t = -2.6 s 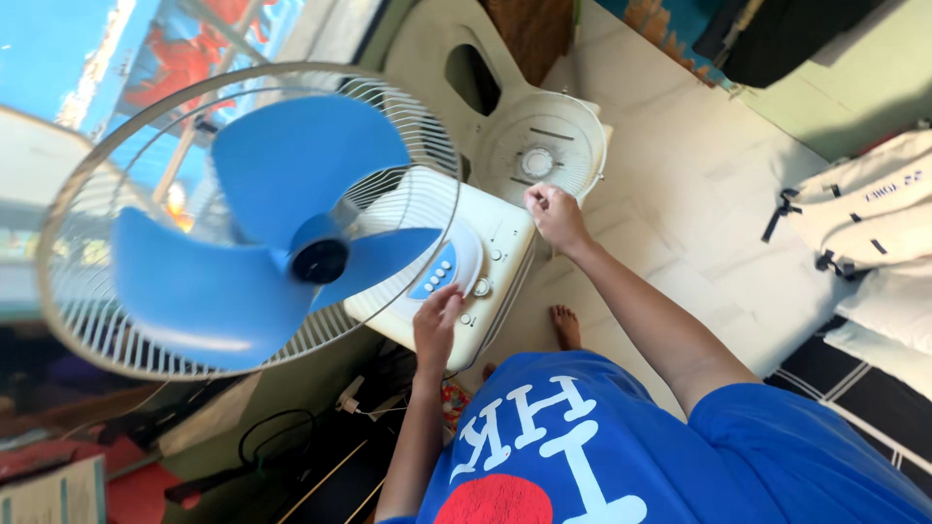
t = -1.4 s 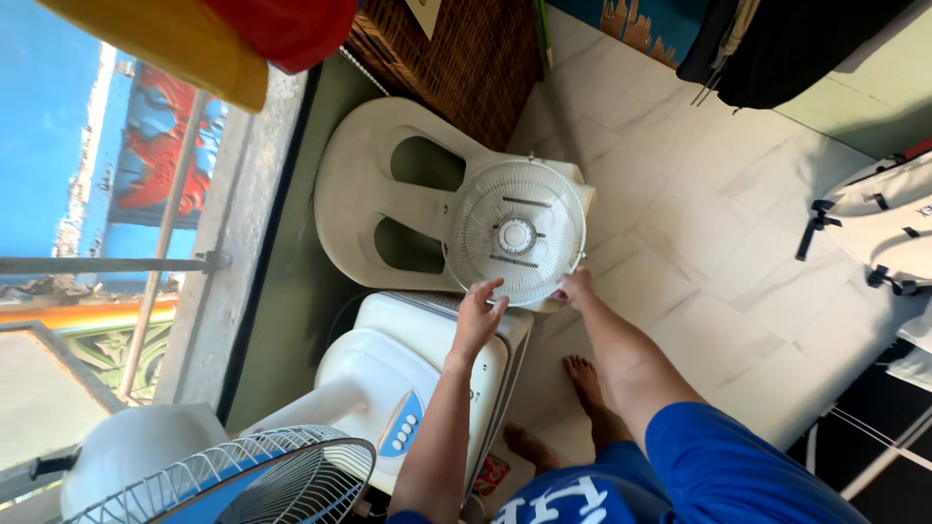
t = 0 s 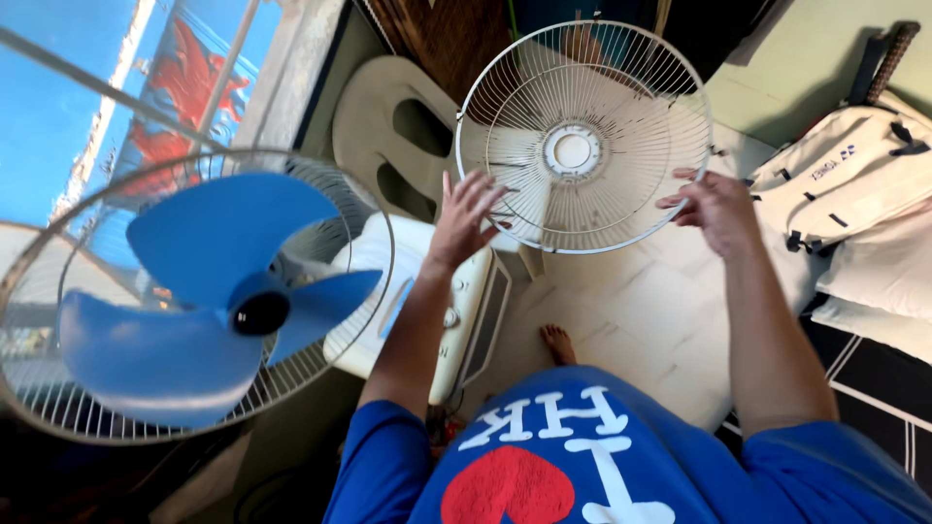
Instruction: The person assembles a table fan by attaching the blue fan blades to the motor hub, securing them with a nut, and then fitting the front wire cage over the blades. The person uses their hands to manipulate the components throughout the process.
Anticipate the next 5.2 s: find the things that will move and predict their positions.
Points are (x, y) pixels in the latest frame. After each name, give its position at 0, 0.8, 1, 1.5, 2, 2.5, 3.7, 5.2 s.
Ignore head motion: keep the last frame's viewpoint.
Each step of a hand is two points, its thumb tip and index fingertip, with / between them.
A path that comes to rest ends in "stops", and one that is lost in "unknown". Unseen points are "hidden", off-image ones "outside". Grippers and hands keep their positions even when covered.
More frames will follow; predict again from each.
round wire front fan cage: (581, 140) (617, 200) (607, 185) (551, 171) (444, 255) (326, 272) (247, 251) (239, 251)
left hand: (508, 228)/(505, 191) (504, 237)/(478, 204) (481, 224)/(457, 193) (400, 247)/(357, 202) (322, 353)/(257, 319) (243, 413)/(166, 415) (189, 386)/(107, 410) (173, 388)/(112, 404)
right hand: (684, 189)/(677, 176) (773, 179)/(773, 136) (757, 168)/(771, 146) (730, 69)/(721, 83) (532, 102)/(532, 120) (375, 90)/(396, 115) (250, 91)/(245, 70) (209, 90)/(208, 70)

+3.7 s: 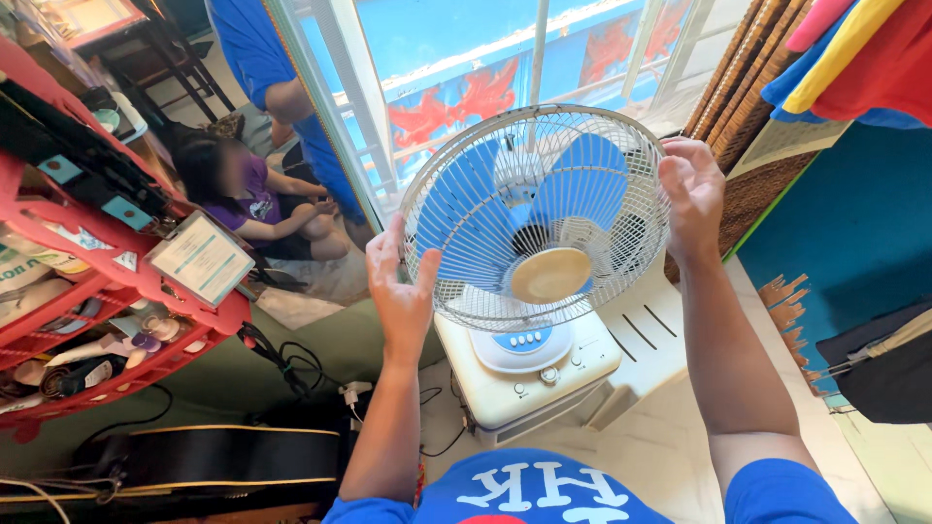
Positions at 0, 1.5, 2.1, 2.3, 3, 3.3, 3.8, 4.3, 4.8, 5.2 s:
round wire front fan cage: (534, 223) (529, 219) (532, 228) (533, 237) (536, 241) (541, 246) (535, 248) stops
left hand: (438, 252)/(397, 216) (425, 242)/(389, 214) (428, 258)/(393, 227) (429, 266)/(393, 236) (405, 277)/(400, 266) (412, 283)/(406, 273) (403, 285)/(402, 279) (402, 282)/(398, 274) (398, 278)/(393, 272) (399, 275)/(395, 267)
right hand: (665, 165)/(664, 151) (650, 145)/(652, 134) (654, 159)/(653, 154) (656, 161)/(653, 169) (678, 191)/(668, 195) (687, 224)/(674, 218) (676, 245)/(668, 238) stops

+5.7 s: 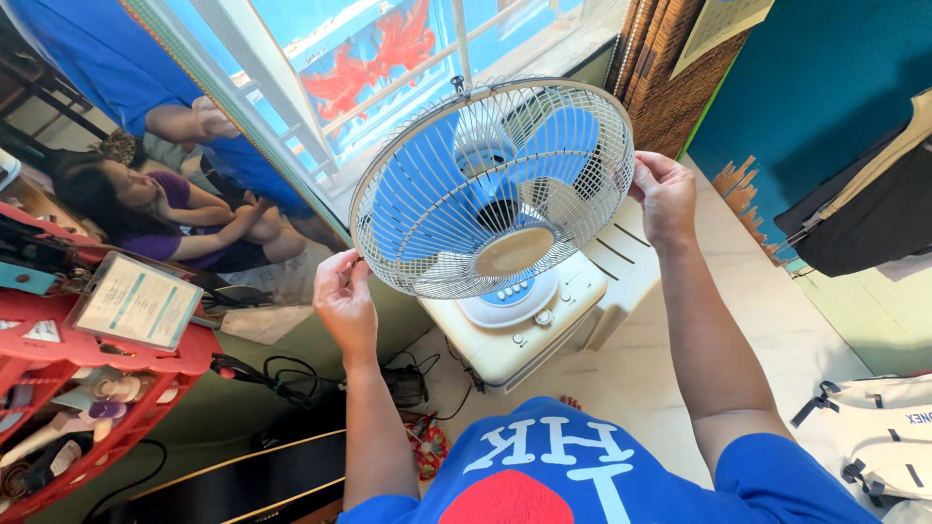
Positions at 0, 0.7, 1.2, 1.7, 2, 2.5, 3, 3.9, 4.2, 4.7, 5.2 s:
left hand: (362, 262)/(355, 254) (354, 252)/(351, 243) (347, 236)/(345, 230) (344, 226)/(342, 217) (346, 223)/(343, 216) (350, 220)/(347, 209) (355, 220)/(356, 210) (362, 214)/(362, 207) (360, 215)/(360, 205) stops
right hand: (634, 159)/(626, 155) (634, 174)/(627, 169) (636, 190)/(631, 187) (635, 202)/(629, 196) (634, 207)/(629, 202) (637, 209)/(631, 203) (633, 202)/(625, 196) (649, 214)/(644, 210) (648, 216)/(644, 210) (642, 213)/(651, 203) (640, 217)/(634, 213)

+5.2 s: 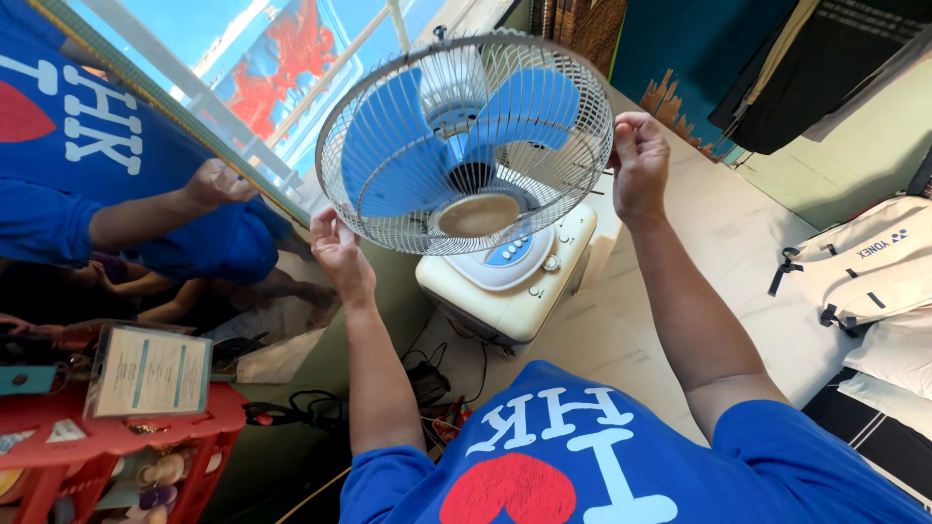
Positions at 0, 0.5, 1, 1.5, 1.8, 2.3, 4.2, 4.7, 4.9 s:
left hand: (345, 215)/(340, 209) (341, 214)/(333, 208) (341, 222)/(343, 219) (379, 226)/(323, 196) (380, 231)/(325, 200) (373, 231)/(319, 198) (358, 234)/(338, 205) (486, 233)/(481, 224) (489, 232)/(485, 223)
right hand: (620, 125)/(613, 122) (620, 126)/(618, 126) (618, 124)/(614, 126) (619, 125)/(612, 115) (616, 124)/(603, 115) (610, 123)/(597, 111) (631, 97)/(627, 85) unknown

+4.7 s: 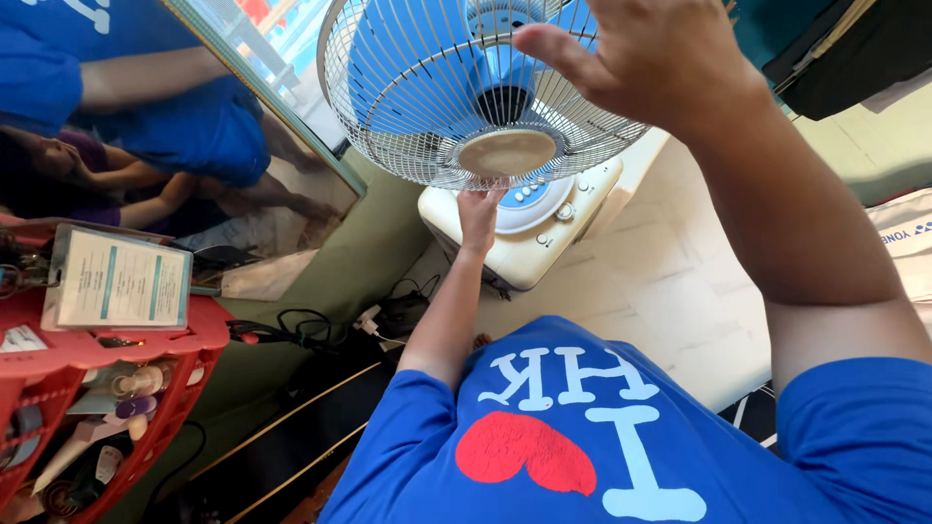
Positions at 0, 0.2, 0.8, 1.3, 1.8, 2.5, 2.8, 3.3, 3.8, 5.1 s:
round wire front fan cage: (495, 76) (496, 75) (499, 93) (502, 99) (504, 101) (504, 95) (506, 90) stops
left hand: (504, 182)/(500, 171) (508, 182)/(504, 171) (512, 182)/(507, 176) (516, 183)/(513, 175) (517, 192)/(512, 176) (491, 199)/(492, 184) (364, 198)/(362, 163) (412, 182)/(336, 147) (412, 172)/(358, 135) (403, 185)/(362, 150)

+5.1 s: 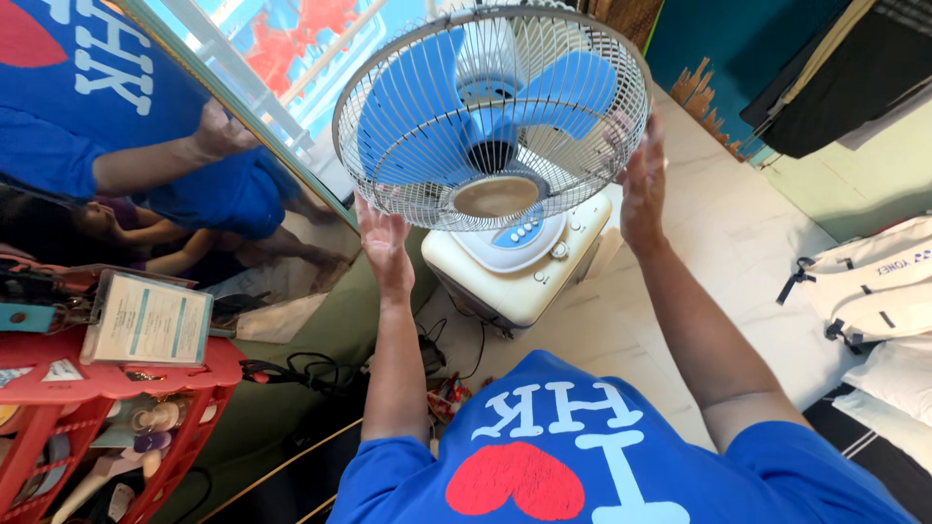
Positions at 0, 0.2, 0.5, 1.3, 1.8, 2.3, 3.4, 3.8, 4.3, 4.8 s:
left hand: (396, 218)/(360, 187) (398, 218)/(366, 191) (413, 227)/(399, 207) (422, 268)/(416, 251) (434, 275)/(434, 262) stops
right hand: (639, 148)/(649, 103) (631, 160)/(630, 121) (611, 184)/(602, 161) (601, 245)/(598, 227) (593, 257)/(591, 243) stops

